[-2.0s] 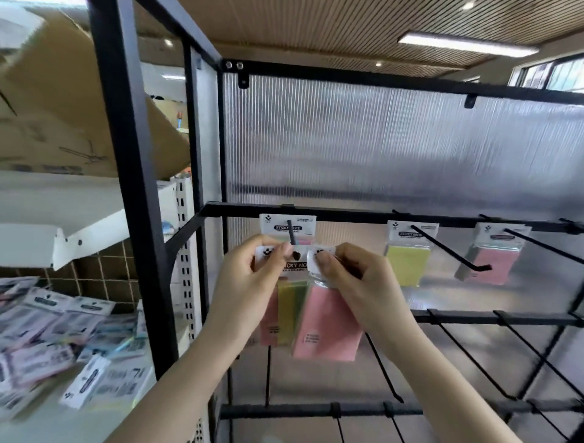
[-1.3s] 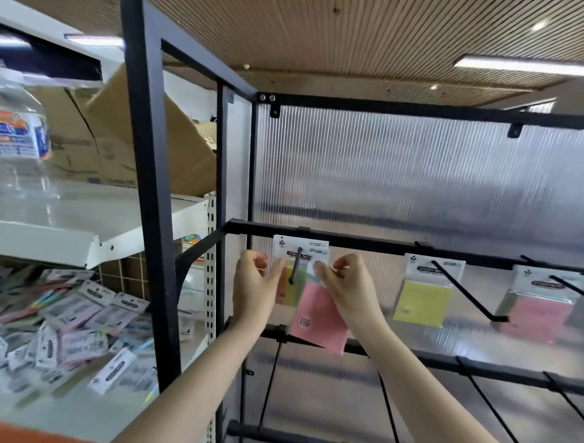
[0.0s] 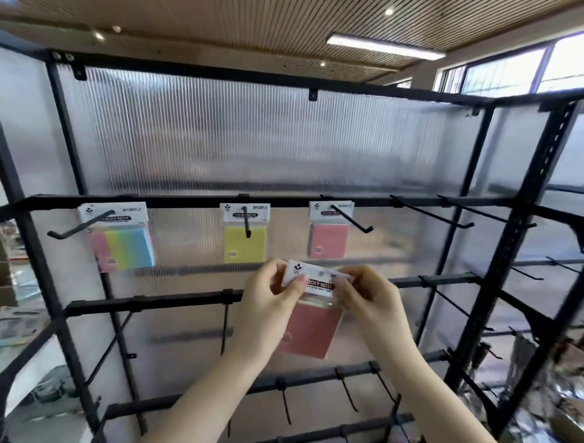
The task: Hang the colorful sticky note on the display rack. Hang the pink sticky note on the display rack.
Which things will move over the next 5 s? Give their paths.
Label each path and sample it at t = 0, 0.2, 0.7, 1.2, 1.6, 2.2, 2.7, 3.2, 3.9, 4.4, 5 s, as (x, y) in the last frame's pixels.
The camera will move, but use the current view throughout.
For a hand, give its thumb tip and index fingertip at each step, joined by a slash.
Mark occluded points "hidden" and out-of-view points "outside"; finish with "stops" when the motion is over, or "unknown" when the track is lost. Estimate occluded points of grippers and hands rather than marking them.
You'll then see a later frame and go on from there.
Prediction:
pink sticky note pack: (310, 315) (348, 291) (365, 264) (348, 251) (335, 235) (328, 237) stops
left hand: (305, 271)/(301, 278) (342, 244)/(340, 253) (358, 220)/(342, 240) (336, 230)/(321, 222) (317, 232)/(304, 231) (304, 282)/(306, 290) (215, 322)/(217, 318) outside outside outside outside
right hand: (336, 277)/(332, 280) (373, 250)/(368, 251) (385, 226)/(382, 227) (367, 220)/(371, 221) (351, 226)/(358, 228) (340, 283)/(336, 292) (257, 300)/(254, 309) outside/(9, 391) outside outside outside

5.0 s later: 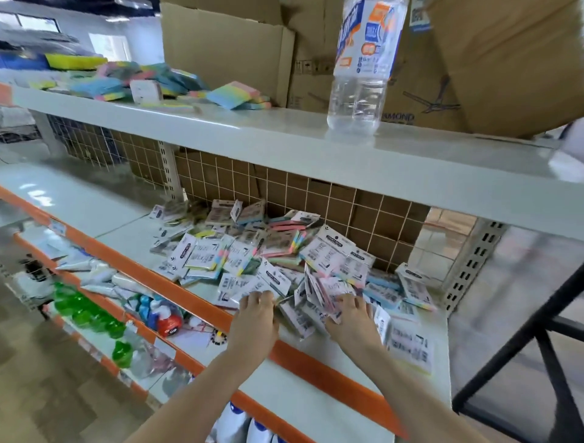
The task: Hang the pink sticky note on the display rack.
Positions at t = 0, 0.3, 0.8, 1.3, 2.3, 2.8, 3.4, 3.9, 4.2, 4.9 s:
striped multicolor sticky note pack: (265, 285) (265, 285) (271, 288) (245, 270) (389, 380) outside hidden outside outside outside
pink sticky note pack: (334, 290) (334, 290) (337, 301) (350, 302) (468, 441) outside hidden outside outside outside
left hand: (273, 313)/(272, 294) (281, 308)/(267, 278) (271, 326)/(263, 295) (241, 274)/(246, 279) (384, 341)/(382, 324) outside unknown
right hand: (326, 314)/(341, 294) (324, 308)/(336, 289) (329, 320)/(337, 306) (357, 317)/(350, 313) (509, 409)/(487, 420) outside unknown

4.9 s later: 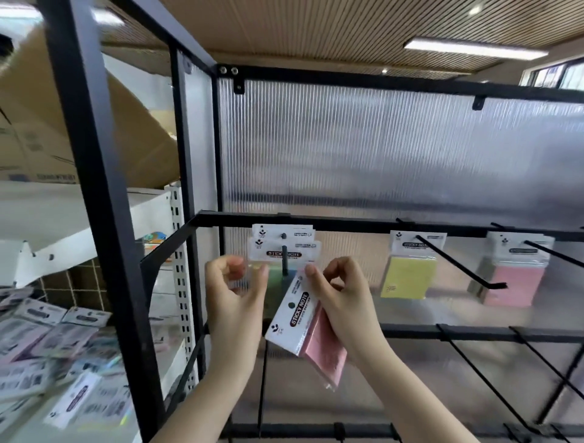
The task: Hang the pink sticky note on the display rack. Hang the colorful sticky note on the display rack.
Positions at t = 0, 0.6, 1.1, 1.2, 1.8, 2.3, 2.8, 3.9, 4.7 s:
pink sticky note pack: (315, 331) (336, 351) (481, 391) (521, 397) outside outside (536, 281) (528, 278) hidden
left hand: (267, 266)/(245, 259) (275, 306)/(274, 309) (477, 346)/(485, 357) (513, 344)/(522, 362) outside outside (521, 268)/(498, 273) (433, 370)/(428, 370) outside
right hand: (305, 268)/(327, 278) (329, 288)/(335, 320) (477, 323)/(478, 356) (512, 337)/(526, 368) outside outside (568, 271)/(568, 270) (465, 349)/(453, 350) outside

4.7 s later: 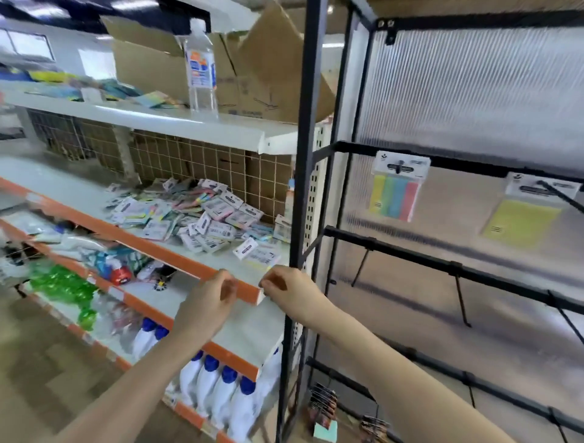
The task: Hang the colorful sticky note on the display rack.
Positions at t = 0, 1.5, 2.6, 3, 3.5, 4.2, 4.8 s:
rainbow sticky note pack: hidden (165, 221) (168, 224) (148, 205) (154, 196) (195, 212) (303, 229)
pink sticky note pack: hidden (210, 222) (208, 226) (206, 220) (220, 217) (231, 249) (340, 288)
left hand: (234, 286)/(236, 282) (178, 236)/(180, 230) (164, 242)/(166, 234) (152, 214)/(151, 214) (151, 188)/(153, 191) (207, 194)/(201, 197) (321, 198)/(309, 215)
right hand: (263, 280)/(261, 285) (195, 235)/(209, 230) (205, 237)/(209, 234) (213, 225)/(210, 221) (232, 209)/(232, 208) (248, 217)/(238, 219) (357, 216)/(352, 232)

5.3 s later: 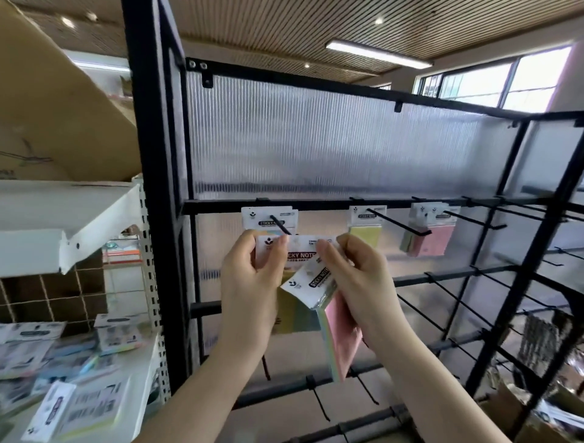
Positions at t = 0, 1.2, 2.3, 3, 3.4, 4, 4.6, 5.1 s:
rainbow sticky note pack: (292, 288) (274, 242) (275, 246) stops
pink sticky note pack: (332, 315) (311, 274) (517, 273) (506, 257) (468, 242) (441, 232) stops
left hand: (287, 232)/(282, 258) (258, 233)/(239, 230) (491, 242)/(493, 252) (485, 224)/(472, 230) (441, 225)/(426, 226) (422, 224)/(405, 246) (402, 295)/(398, 297) (304, 355)/(297, 356)
right hand: (318, 241)/(330, 266) (294, 228)/(306, 227) (509, 246)/(513, 234) (497, 228)/(501, 215) (472, 227)/(480, 218) (448, 226)/(450, 227) (428, 284)/(418, 281) (318, 330)/(304, 324)

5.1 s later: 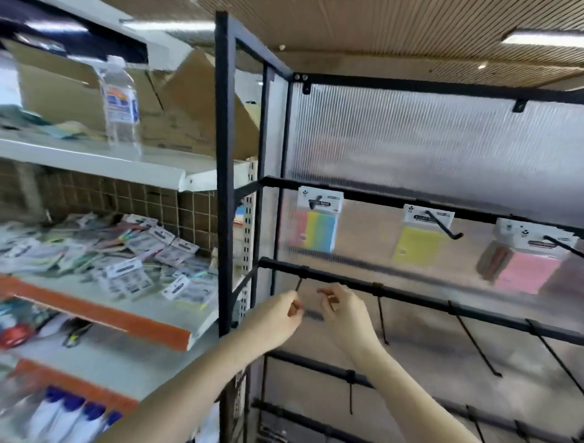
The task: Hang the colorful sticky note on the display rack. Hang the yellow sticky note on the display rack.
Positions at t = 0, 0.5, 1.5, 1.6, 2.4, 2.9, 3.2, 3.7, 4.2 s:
yellow sticky note pack: (130, 278) (130, 278) (130, 278) (130, 278) (126, 284) (120, 281) (113, 278) (103, 279) (114, 281)
striped multicolor sticky note pack: hidden hidden (134, 237) (134, 237) (139, 238) (144, 241) (148, 261) (138, 271) (141, 272)
left hand: (303, 307)/(301, 308) (140, 330)/(141, 335) (85, 288)/(96, 286) (83, 287)/(95, 284) (115, 278)/(113, 278) (108, 277)/(105, 275) (100, 267)/(104, 267) (108, 260)/(118, 256) (118, 264)/(116, 259)
right hand: (324, 296)/(317, 288) (172, 309)/(170, 308) (123, 274)/(123, 272) (123, 275)/(125, 273) (133, 255)/(146, 246) (147, 260)/(144, 254) (148, 271)/(158, 268) (142, 277)/(148, 275) (148, 279)/(152, 272)

